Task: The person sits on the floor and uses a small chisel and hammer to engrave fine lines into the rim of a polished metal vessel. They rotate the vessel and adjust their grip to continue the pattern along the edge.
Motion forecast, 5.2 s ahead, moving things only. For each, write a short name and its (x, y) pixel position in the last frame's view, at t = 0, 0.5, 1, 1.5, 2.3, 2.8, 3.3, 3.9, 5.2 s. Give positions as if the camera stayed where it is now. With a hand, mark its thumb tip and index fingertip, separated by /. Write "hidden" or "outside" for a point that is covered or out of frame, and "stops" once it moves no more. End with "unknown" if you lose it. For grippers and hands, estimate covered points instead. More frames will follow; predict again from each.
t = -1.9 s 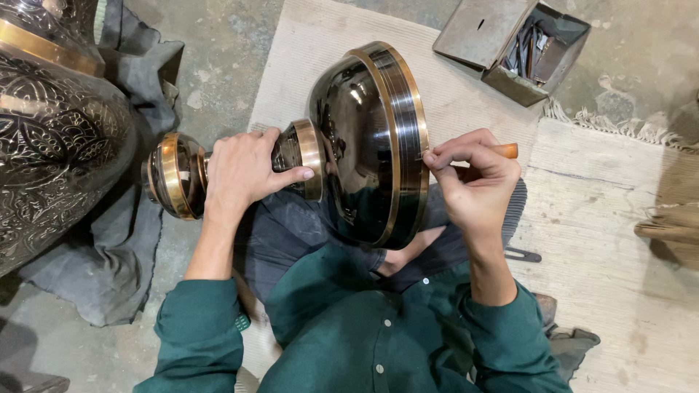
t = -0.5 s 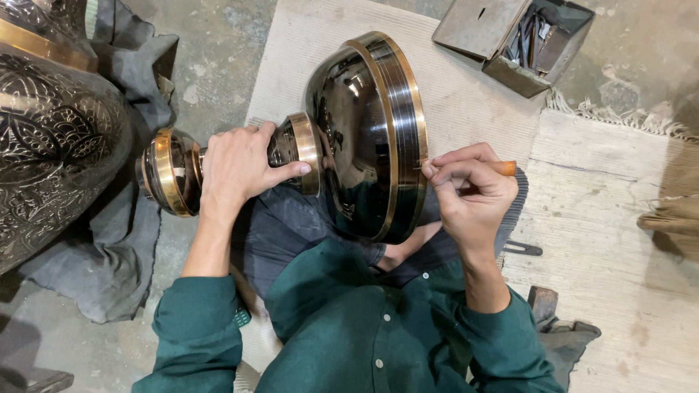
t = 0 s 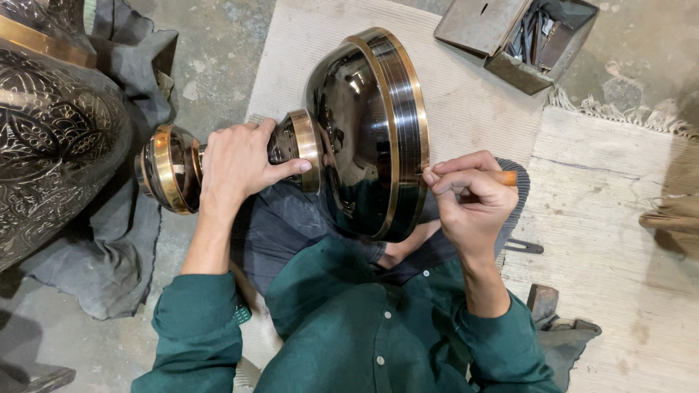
black and brass pedestal bowl: (330, 146) (330, 144) (329, 144) (329, 141) (328, 139) (330, 138) (330, 142) (312, 138) (331, 131)
orange-handled engraving tool: (473, 176) (472, 180) (468, 185) (466, 191) (461, 199) (465, 192) (454, 199) (442, 107) (387, 258)
left hand: (313, 167)/(268, 133) (312, 167)/(266, 135) (312, 165)/(264, 137) (311, 163)/(265, 131) (311, 161)/(267, 126) (310, 155)/(265, 128) (310, 150)/(270, 120) (328, 208)/(268, 144) (366, 22)/outside
right hand: (430, 173)/(434, 184) (429, 176)/(435, 188) (428, 179)/(434, 190) (425, 185)/(432, 199) (426, 193)/(429, 207) (425, 189)/(430, 197) (401, 193)/(424, 179) (394, 106)/(408, 78) (401, 238)/(364, 234)

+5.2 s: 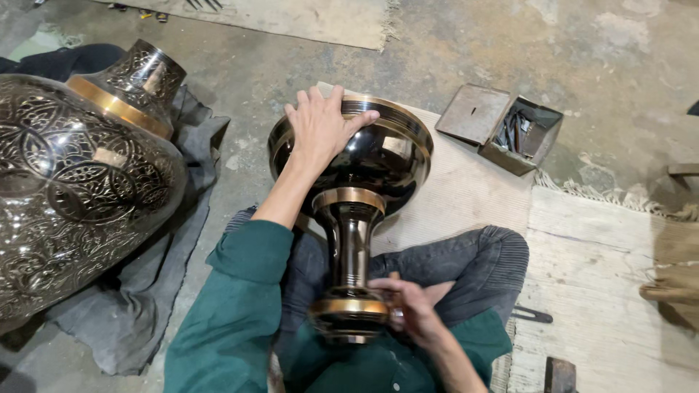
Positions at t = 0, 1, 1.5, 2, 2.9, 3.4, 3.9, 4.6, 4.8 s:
black and brass pedestal bowl: (349, 191) (355, 209) (380, 215) (374, 216) (375, 216) (374, 216) (368, 206) (368, 206) (372, 213)
orange-handled engraving tool: (395, 309) (536, 295) hidden hidden hidden hidden hidden hidden hidden
dark metal divider compass: (529, 313) (529, 313) (526, 293) (544, 283) (430, 195) (424, 191) (439, 228) (431, 195) (430, 189)
left hand: (378, 116)/(338, 98) (366, 131)/(335, 154) (364, 164)/(340, 165) (330, 218)/(319, 218) (346, 221)/(336, 226) (372, 256)/(357, 254) (387, 211)/(392, 206) (364, 254)/(356, 261) (374, 279)/(359, 281)
right hand: (408, 287)/(375, 287) (523, 305)/(521, 298) (517, 299)/(526, 284) (553, 269)/(538, 262) (435, 203)/(437, 190) (437, 202)/(434, 186) (448, 241)/(447, 222) (440, 210)/(440, 186) (438, 202)/(438, 178)

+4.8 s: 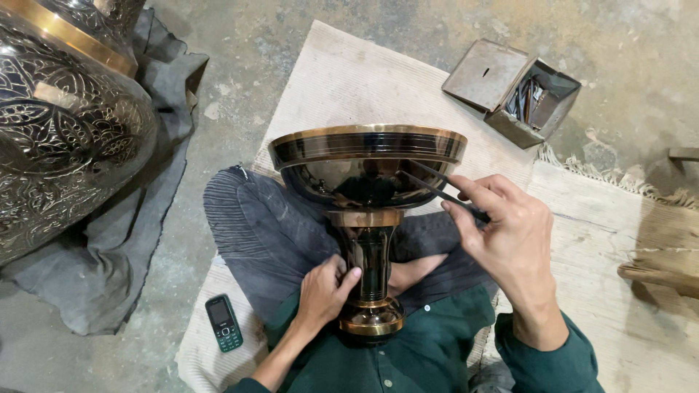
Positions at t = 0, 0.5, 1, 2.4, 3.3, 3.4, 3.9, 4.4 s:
black and brass pedestal bowl: (366, 203) (366, 205) (367, 203) (365, 193) (352, 195) (354, 195) (366, 206) (374, 198)
dark metal divider compass: (446, 190) (444, 187) (459, 182) (492, 233) (471, 173) (472, 172) (511, 264) (474, 323)
left hand: (359, 269)/(342, 268) (374, 279)/(361, 250) (387, 277)/(375, 250) (291, 254)/(295, 231) (308, 262)/(284, 227) (309, 261)/(285, 226) (408, 188)/(415, 116) (374, 125)/(335, 109)
right hand: (449, 203)/(454, 176) (443, 198)/(445, 169) (465, 198)/(464, 167) (501, 255)/(504, 230) (464, 180)/(469, 154) (463, 176)/(471, 144) (519, 251)/(524, 235) (463, 289)/(463, 287)

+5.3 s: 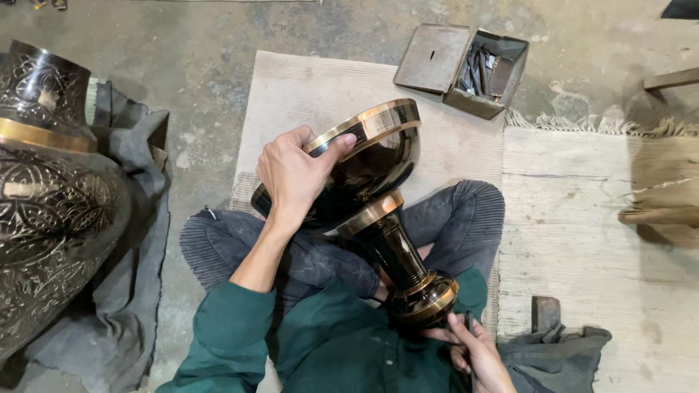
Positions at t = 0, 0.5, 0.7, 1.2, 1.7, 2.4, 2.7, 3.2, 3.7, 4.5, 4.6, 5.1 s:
black and brass pedestal bowl: (360, 202) (358, 192) (385, 185) (434, 191) (429, 185) (419, 181) (423, 184) (418, 180) (365, 150) (347, 136) (349, 134) (351, 130)
dark metal divider compass: (470, 333) (508, 298) (536, 271) (579, 277) (496, 190) (494, 168) (500, 189) (548, 285) (487, 182) (426, 124) (425, 124) (411, 132)
left hand: (352, 137)/(309, 167) (314, 137)/(283, 170) (327, 171)/(310, 196) (382, 215)/(376, 228) (381, 196)/(372, 215) (377, 192)/(371, 205) (396, 205)/(378, 196) (391, 184)/(381, 176) (350, 174)/(340, 172) (336, 158)/(320, 166) (337, 158)/(323, 164) (341, 159)/(328, 164)
right hand: (453, 314)/(450, 322) (486, 279)/(495, 294) (526, 231)/(532, 245) (577, 241)/(578, 254) (528, 176)/(529, 160) (504, 172)/(533, 132) (506, 182)/(530, 144) (565, 258)/(564, 237) (505, 163)/(519, 150) (436, 129)/(466, 96) (432, 128)/(466, 96) (414, 138)/(449, 100)

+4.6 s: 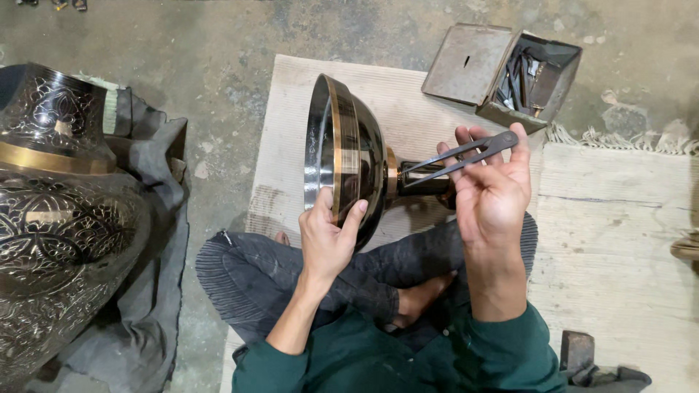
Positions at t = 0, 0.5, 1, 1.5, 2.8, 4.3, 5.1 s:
dark metal divider compass: (463, 156) (446, 164) (442, 162) (453, 164) (437, 155) (418, 149) (425, 166)
left hand: (362, 200)/(346, 206) (366, 202)/(351, 205) (365, 201)/(347, 213) (364, 202)/(347, 212) (368, 203)/(349, 214) (364, 207)/(351, 210) (365, 235)/(353, 227)
right hand: (472, 165)/(516, 122) (450, 175)/(494, 124) (450, 163)/(480, 131) (463, 163)/(497, 128) (436, 153)/(477, 134) (400, 140)/(446, 135) (398, 156)/(452, 158)

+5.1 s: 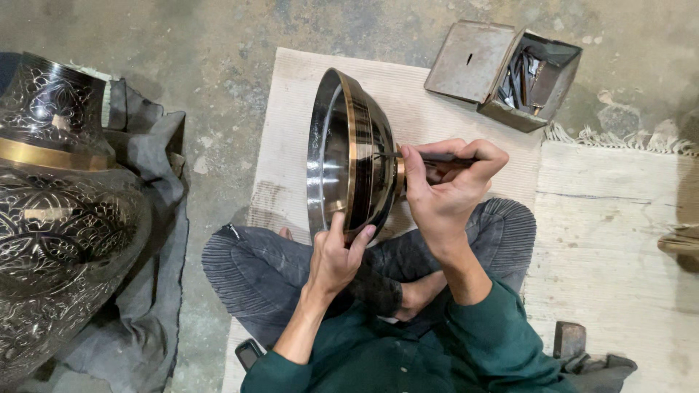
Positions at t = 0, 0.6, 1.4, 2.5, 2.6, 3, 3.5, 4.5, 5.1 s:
dark metal divider compass: (435, 158) (438, 160) (432, 122) (430, 147) (431, 150) (430, 152) (430, 152) (432, 163) (433, 164)
right hand: (408, 149)/(462, 151) (410, 151)/(462, 152) (410, 110)/(461, 108) (409, 137)/(460, 138) (409, 140)/(459, 142) (409, 141)/(460, 143) (407, 141)/(456, 147) (405, 153)/(454, 161) (408, 153)/(456, 161)

